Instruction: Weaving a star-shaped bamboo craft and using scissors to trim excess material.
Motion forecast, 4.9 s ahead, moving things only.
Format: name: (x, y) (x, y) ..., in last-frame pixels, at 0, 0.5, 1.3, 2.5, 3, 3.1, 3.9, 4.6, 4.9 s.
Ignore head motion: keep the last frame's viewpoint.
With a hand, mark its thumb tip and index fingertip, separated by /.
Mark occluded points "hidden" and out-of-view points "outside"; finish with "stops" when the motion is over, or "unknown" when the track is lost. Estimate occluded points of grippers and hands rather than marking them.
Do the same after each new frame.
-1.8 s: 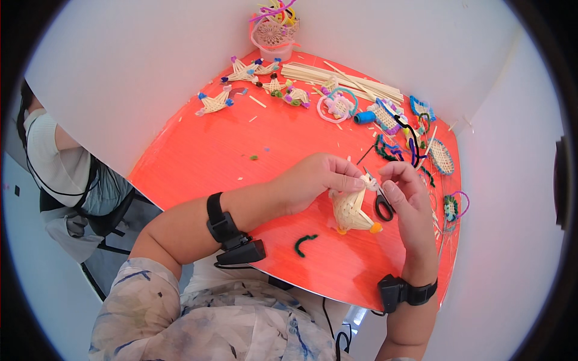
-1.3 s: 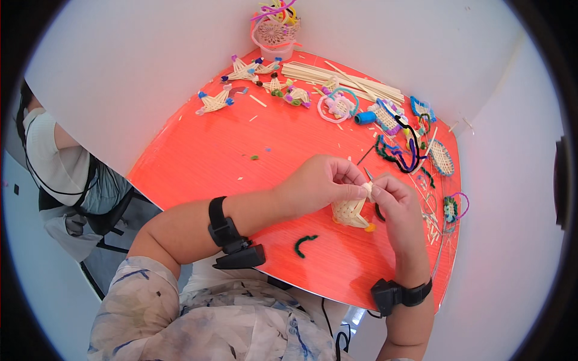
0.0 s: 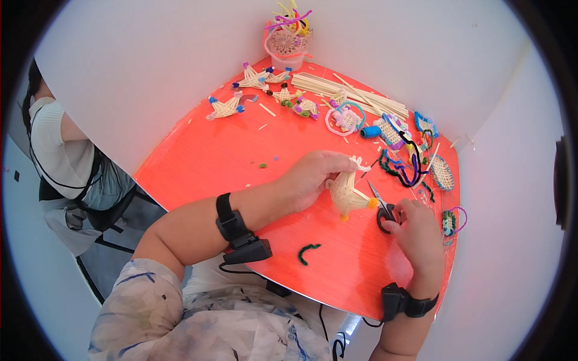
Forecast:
woven bamboo star with orange and white tips: (347, 194) (350, 197) (351, 178) (353, 181) (355, 183) (355, 183) stops
black-handled scissors: (384, 209) (380, 201) (393, 191) (366, 202) stops
right hand: (393, 220)/(403, 215) (385, 218)/(393, 203) (388, 202)/(391, 179) (369, 204)/(353, 198) (365, 206)/(353, 204) (365, 206)/(353, 206) (361, 205)/(352, 205) (368, 200)/(348, 202) (369, 200)/(352, 203)

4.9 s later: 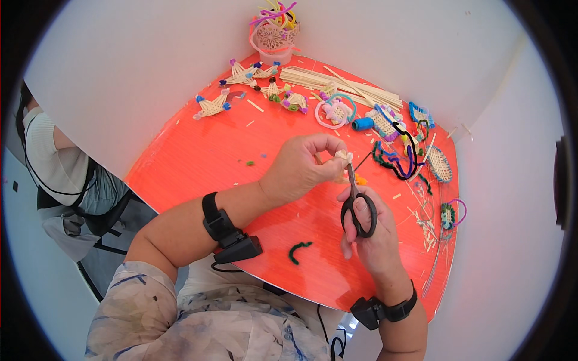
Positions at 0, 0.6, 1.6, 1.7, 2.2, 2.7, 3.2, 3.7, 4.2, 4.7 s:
woven bamboo star with orange and white tips: (343, 173) (337, 181) (347, 199) (347, 199) (350, 200) (351, 230) (351, 242) (350, 198) (352, 196) (350, 203)
black-handled scissors: (356, 200) (382, 200) (377, 208) stops
left hand: (344, 161)/(345, 161) (348, 162)/(345, 163) (355, 179)/(356, 180) (355, 180)/(356, 180) (355, 194)/(358, 187) (353, 224)/(359, 206) (351, 238)/(361, 207) (355, 189)/(361, 173) (359, 186)/(358, 183) (357, 193)/(355, 187)
right hand: (360, 195)/(342, 199) (383, 203)/(391, 198) (369, 198)/(376, 181) (369, 199)/(376, 181) (365, 197)/(372, 187) (365, 222)/(367, 216) (357, 232)/(361, 223) (370, 194)/(374, 190) (367, 195)/(375, 189) (362, 199)/(367, 194)

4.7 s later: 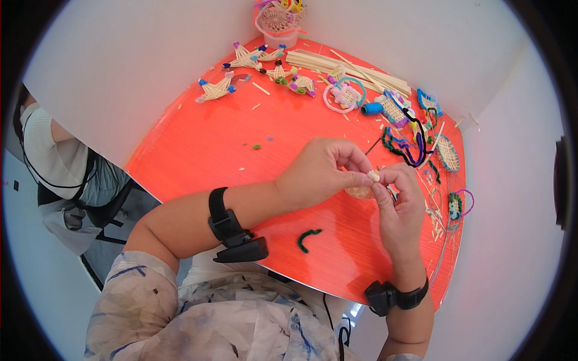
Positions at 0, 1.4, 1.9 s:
left hand: (369, 179)/(367, 173) (370, 168)/(374, 159) (367, 171)/(369, 166)
right hand: (373, 185)/(379, 180) (370, 184)/(374, 188) (373, 182)/(386, 170)

